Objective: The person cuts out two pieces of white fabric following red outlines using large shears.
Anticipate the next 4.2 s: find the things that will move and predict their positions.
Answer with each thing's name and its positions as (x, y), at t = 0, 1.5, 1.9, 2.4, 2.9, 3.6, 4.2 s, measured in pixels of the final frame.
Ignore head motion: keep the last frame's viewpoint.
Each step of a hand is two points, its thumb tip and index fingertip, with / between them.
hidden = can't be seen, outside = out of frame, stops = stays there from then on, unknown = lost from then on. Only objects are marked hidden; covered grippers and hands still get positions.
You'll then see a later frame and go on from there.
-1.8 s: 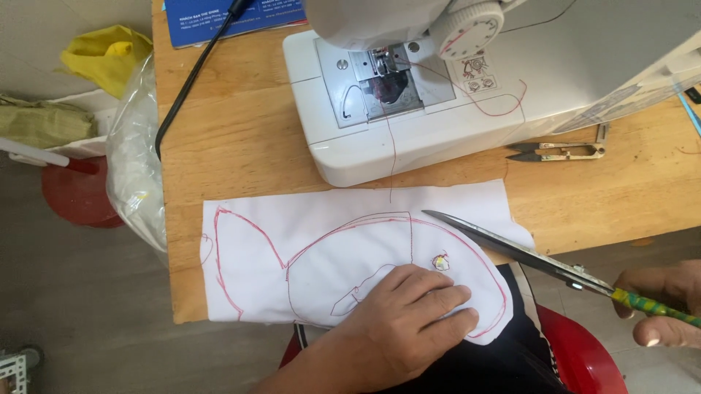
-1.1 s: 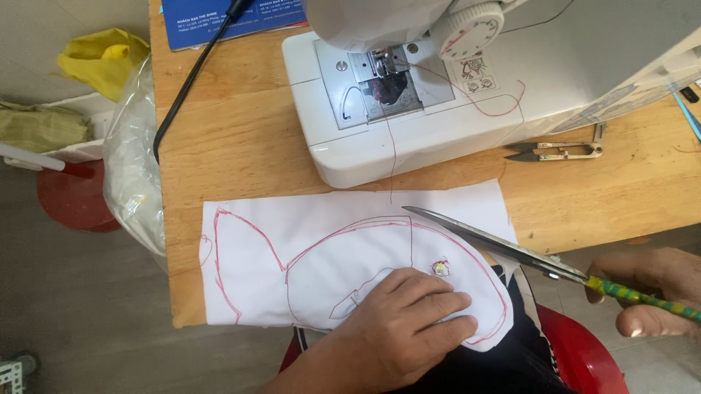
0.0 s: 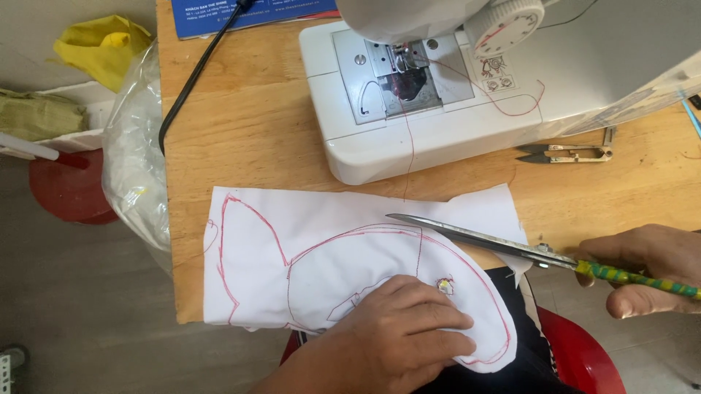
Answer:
large shears with green-yellow handles: (540, 256) (519, 241) (531, 235) (515, 235) (502, 227) (525, 224) (507, 228)
white fabric with red fish outline: (350, 263) (331, 277) (331, 279) (322, 284) (316, 285) (291, 259) (286, 258)
left hand: (453, 350)/(464, 350) (436, 372)/(443, 372) (432, 381)/(439, 382) (418, 393)/(428, 389) outside/(417, 390) (307, 304)/(299, 283) (301, 299)/(282, 288)
right hand: (598, 302)/(589, 287) (579, 281)/(571, 266) (592, 283)/(600, 259) (582, 273)/(582, 256) (564, 263)/(571, 238) (585, 261)/(593, 238) (566, 267)/(571, 237)

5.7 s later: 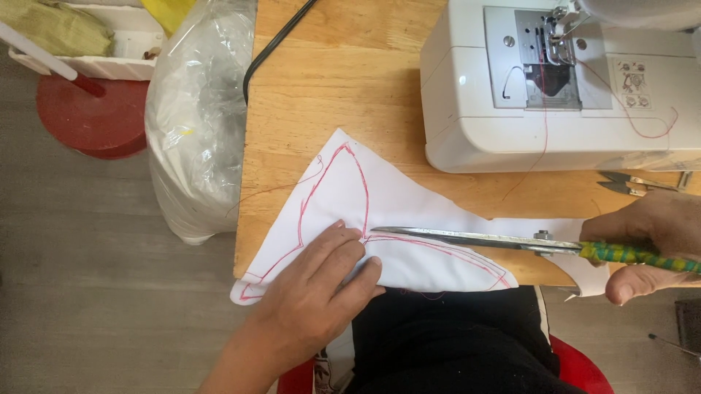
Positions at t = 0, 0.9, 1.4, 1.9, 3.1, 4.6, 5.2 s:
large shears with green-yellow handles: (542, 245) (533, 308) (549, 300) (545, 324) (508, 319) (476, 300) (505, 306)
white fabric with red fish outline: (379, 232) (378, 256) (374, 262) (434, 267) (451, 268) (438, 279) (411, 264)
left hand: (385, 282)/(372, 265) (371, 287)/(375, 290) (353, 286)/(372, 286) (419, 292)/(429, 290) (432, 246)/(408, 247) (445, 253)/(377, 172) (413, 262)/(351, 185)
right hand: (602, 300)/(605, 266) (635, 318)/(597, 357) (648, 323)/(590, 356) (654, 373)/(580, 377) outside/(507, 368) (531, 365)/(474, 338) (556, 376)/(519, 351)

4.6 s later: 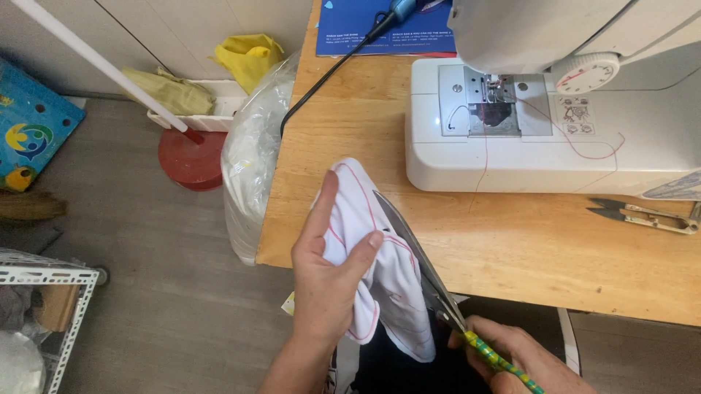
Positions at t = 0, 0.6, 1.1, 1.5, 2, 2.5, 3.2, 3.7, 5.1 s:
large shears with green-yellow handles: (447, 306) (479, 319) (480, 335) (494, 343) (485, 338) (455, 318) (441, 305) (437, 304) (424, 305)
white fabric with red fish outline: (375, 258) (355, 245) (347, 251) (342, 254) (351, 261) (360, 259) (357, 256) (353, 247) (352, 264)
left hand: (378, 238)/(335, 179) (361, 247)/(309, 183) (365, 260)/(307, 189) (352, 266)/(313, 188) (360, 274)/(325, 194) (381, 274)/(331, 196) (382, 271)/(285, 190) (366, 246)/(347, 226) (319, 219)/(315, 218)
right hand: (486, 367)/(448, 345) (519, 387)/(494, 366) outside/(500, 381) outside outside/(509, 393) (493, 393)/(472, 377) outside/(456, 339) (502, 380)/(450, 363) (466, 383)/(447, 359)

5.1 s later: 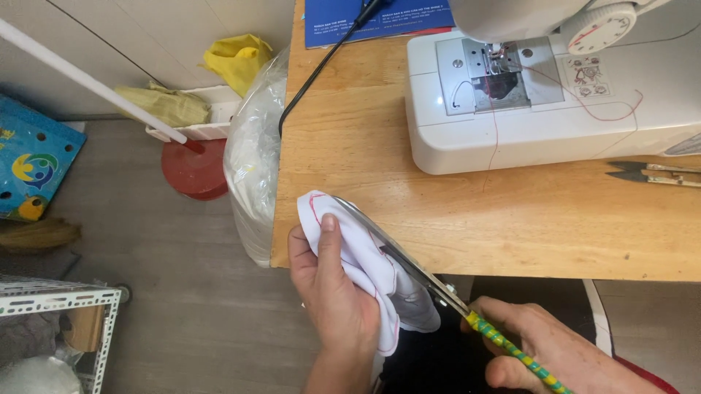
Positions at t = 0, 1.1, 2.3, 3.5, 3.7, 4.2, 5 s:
large shears with green-yellow handles: (445, 294) (447, 290) (479, 306) (497, 307) (500, 312) (496, 311) (497, 318)
white fabric with red fish outline: (367, 260) (365, 251) (366, 261) (385, 262) stops
left hand: (328, 219)/(324, 218) (338, 211)/(336, 212) (345, 224)/(345, 196) (398, 251)/(360, 200) (400, 254)/(363, 203) (396, 253)/(360, 207) (388, 246)/(356, 206)
right hand: (497, 371)/(474, 346) (517, 362)/(463, 345) (526, 375)/(522, 365) (525, 378)/(515, 362) (550, 377)/(515, 358) (537, 380)/(517, 366) (532, 372)/(525, 380)

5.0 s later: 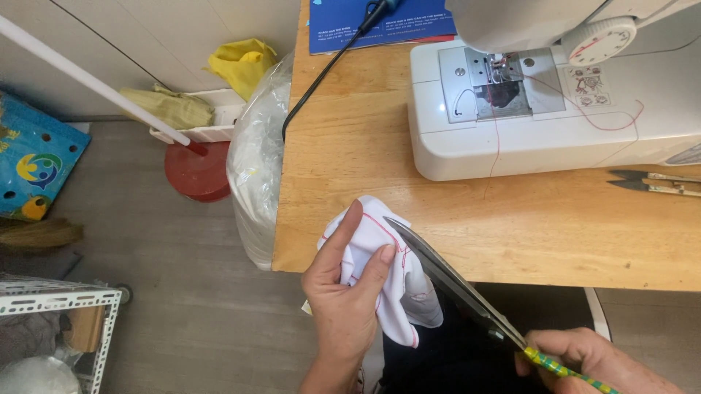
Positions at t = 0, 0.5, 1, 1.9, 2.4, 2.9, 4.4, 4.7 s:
large shears with green-yellow handles: (498, 323) (499, 320) (498, 319) (497, 310) (498, 306) (497, 302) (504, 292) (512, 299)
white fabric with red fish outline: (389, 269) (387, 263) (392, 260) (390, 260) (387, 257) (387, 254) (395, 255) (393, 257)
left hand: (390, 250)/(358, 209) (401, 253)/(364, 207) (404, 255)/(365, 207) (407, 263)/(360, 200) (409, 269)/(362, 193) (409, 270)/(364, 189) (406, 266)/(389, 209) (404, 271)/(391, 213)
right hand: (533, 378)/(526, 386) (534, 377)/(520, 381) (528, 380)/(521, 381) (535, 370)/(519, 372) (529, 368)/(513, 367) (522, 371)/(514, 361) (533, 354)/(530, 355) (543, 363)/(521, 353)

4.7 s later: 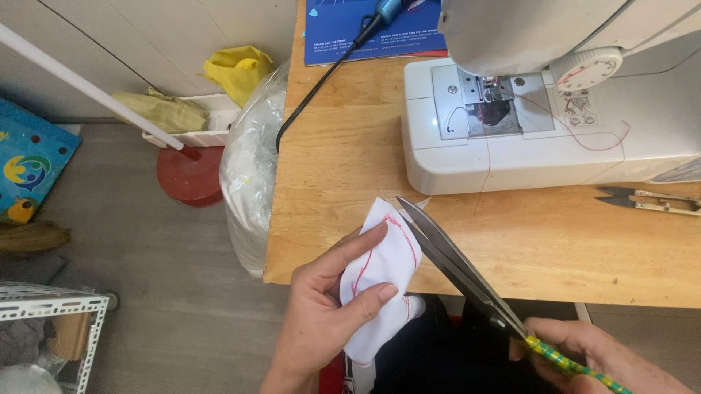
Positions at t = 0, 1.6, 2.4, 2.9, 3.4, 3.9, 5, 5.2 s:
large shears with green-yellow handles: (502, 313) hidden (494, 299) (517, 308) (474, 281) (498, 276) (558, 348) (566, 345)
white fabric with red fish outline: (383, 274) (391, 268) (393, 270) (388, 312) (433, 386) (312, 280) (343, 229) (343, 229)
white fabric scrap strip: hidden hidden hidden (399, 261) (399, 261) (399, 261) (447, 375) (450, 389)
left hand: (394, 289)/(382, 229) (397, 287)/(392, 231) (399, 286)/(392, 230) (385, 343)/(398, 313) outside/(421, 343) (274, 234)/(270, 218) (419, 380)/(414, 374) (445, 374)/(436, 341)

